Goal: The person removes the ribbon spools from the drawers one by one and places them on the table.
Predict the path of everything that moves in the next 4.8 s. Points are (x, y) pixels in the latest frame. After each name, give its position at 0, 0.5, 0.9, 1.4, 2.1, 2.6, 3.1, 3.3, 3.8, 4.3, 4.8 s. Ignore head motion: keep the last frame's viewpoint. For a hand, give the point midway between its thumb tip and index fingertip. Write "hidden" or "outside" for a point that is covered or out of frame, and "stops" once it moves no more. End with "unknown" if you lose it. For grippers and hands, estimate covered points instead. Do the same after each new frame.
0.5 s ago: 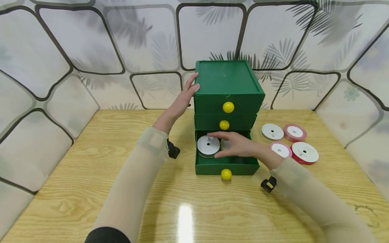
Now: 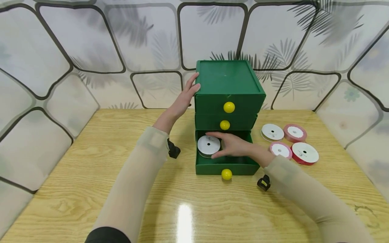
white ribbon spool with pale gold ribbon: (208, 145) (209, 150) (209, 150) (210, 147) (222, 146) (237, 146) (259, 151) (267, 154) (288, 163) (297, 174) (293, 175)
right hand: (208, 146) (208, 150) (208, 150) (209, 148) (221, 147) (235, 147) (257, 151) (265, 154) (286, 162) (294, 173) (291, 174)

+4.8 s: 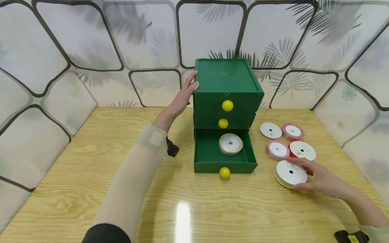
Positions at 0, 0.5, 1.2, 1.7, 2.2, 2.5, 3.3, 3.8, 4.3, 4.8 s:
cream ribbon spool: (230, 144) (230, 144) (230, 144) (230, 144) (230, 144) (230, 144) (229, 145) (221, 146) stops
right hand: (289, 172) (286, 171) (280, 152) (258, 144) (238, 143) (231, 145) (227, 149) (220, 150) (220, 145) (218, 146)

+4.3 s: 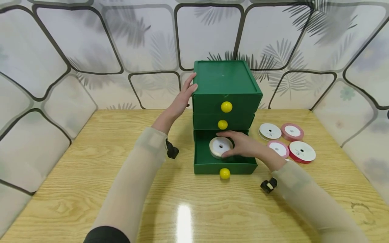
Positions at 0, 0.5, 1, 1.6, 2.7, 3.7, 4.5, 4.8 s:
cream ribbon spool: (221, 147) (219, 149) (218, 149) (220, 148) (240, 144) (294, 156) (321, 168) (323, 173)
right hand: (219, 146) (217, 147) (216, 149) (218, 148) (238, 144) (291, 155) (317, 166) (318, 170)

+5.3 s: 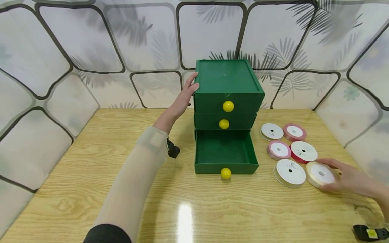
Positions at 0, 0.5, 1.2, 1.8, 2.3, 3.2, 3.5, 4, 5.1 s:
green drawer with yellow knob: (226, 163) (226, 163) (226, 163) (226, 163) (226, 163) (225, 162) (225, 162) (226, 160) (222, 141)
right hand: (317, 173) (314, 165) (282, 157) (257, 175) (239, 180) (223, 177) (223, 176) (223, 173) (220, 150)

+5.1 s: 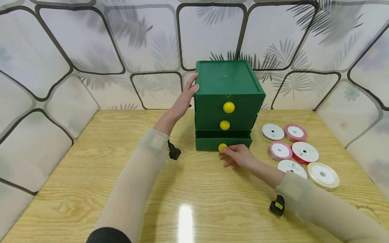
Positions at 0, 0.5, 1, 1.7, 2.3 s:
right hand: (221, 151) (222, 145) (221, 144) (235, 142) unknown

